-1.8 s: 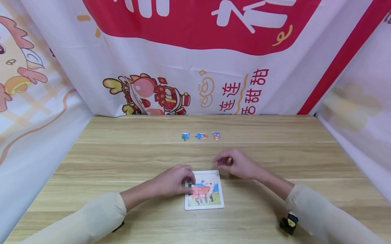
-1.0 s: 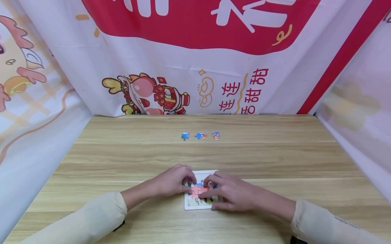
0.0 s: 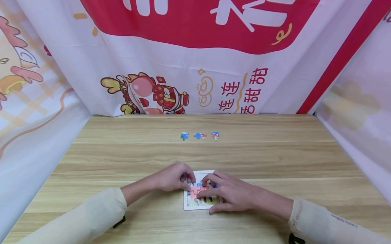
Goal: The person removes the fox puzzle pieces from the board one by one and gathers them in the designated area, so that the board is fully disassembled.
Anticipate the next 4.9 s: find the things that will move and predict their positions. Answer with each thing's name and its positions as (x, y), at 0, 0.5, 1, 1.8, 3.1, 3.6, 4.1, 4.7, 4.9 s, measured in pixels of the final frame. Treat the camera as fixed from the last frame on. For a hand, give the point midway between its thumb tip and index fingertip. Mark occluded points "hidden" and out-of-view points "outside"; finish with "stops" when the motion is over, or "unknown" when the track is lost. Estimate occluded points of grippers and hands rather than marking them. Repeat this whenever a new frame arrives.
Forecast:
orange and dark green puzzle piece: (193, 189) (193, 188) (193, 185) (190, 170) (185, 151) (186, 147) stops
left hand: (190, 186) (189, 186) (189, 182) (186, 167) (181, 147) stops

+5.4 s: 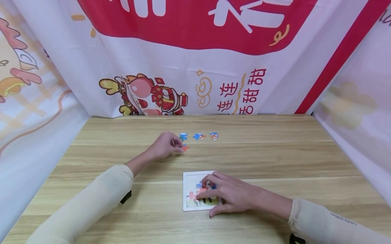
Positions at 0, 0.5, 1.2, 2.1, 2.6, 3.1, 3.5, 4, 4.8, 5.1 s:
orange and blue puzzle piece: (201, 189) (201, 189) (201, 189) (201, 189) (201, 189) (202, 190) (202, 190) (202, 189) (201, 182) (201, 177)
left hand: (181, 149) (188, 164) (198, 182) (199, 185) (199, 185) (199, 185) (199, 185) (198, 185) (198, 173) (198, 167)
right hand: (199, 205) (203, 204) (209, 209) stops

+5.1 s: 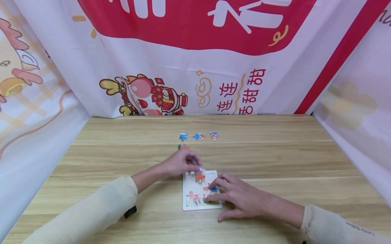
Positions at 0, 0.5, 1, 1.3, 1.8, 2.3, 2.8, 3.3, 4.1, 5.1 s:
orange and blue puzzle piece: (200, 176) (200, 164) (200, 155) (200, 151) (200, 149) stops
left hand: (198, 167) (197, 156) (198, 148) (197, 145) (197, 145) (197, 144) (197, 145) (193, 148) (194, 180) (198, 197)

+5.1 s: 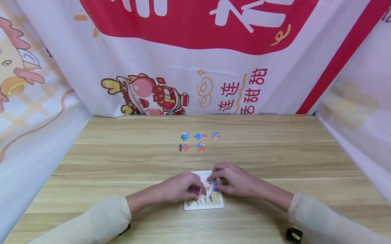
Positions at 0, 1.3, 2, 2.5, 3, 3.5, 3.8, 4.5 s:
orange, white and blue puzzle piece: (213, 188) (212, 188) (212, 188) (213, 188) (214, 179) (217, 166) (219, 158) (216, 147)
right hand: (208, 184) (207, 186) (211, 183) (210, 182) (212, 173) (215, 161) (217, 154) (214, 143)

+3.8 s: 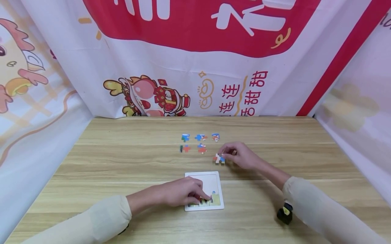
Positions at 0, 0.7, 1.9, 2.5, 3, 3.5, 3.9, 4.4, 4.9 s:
orange, white and blue puzzle piece: (219, 159) (216, 148) stops
left hand: (202, 201) (202, 200) (202, 199) (196, 193) (192, 194) (191, 197) stops
right hand: (218, 155) (215, 144) (213, 148) (216, 162) (211, 183) (206, 201) stops

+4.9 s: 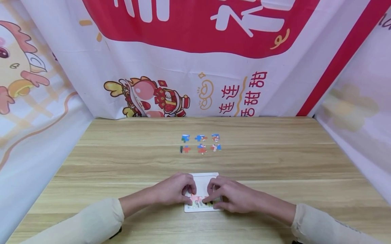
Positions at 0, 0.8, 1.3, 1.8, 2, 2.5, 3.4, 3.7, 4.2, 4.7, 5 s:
yellow-green and orange corner puzzle piece: (193, 201) (193, 200) (192, 193) (186, 183) (184, 178) (183, 165) stops
left hand: (190, 199) (190, 195) (189, 188) (184, 177) (182, 173) (181, 159) (183, 159) (183, 159) (182, 158) (185, 167) (191, 175)

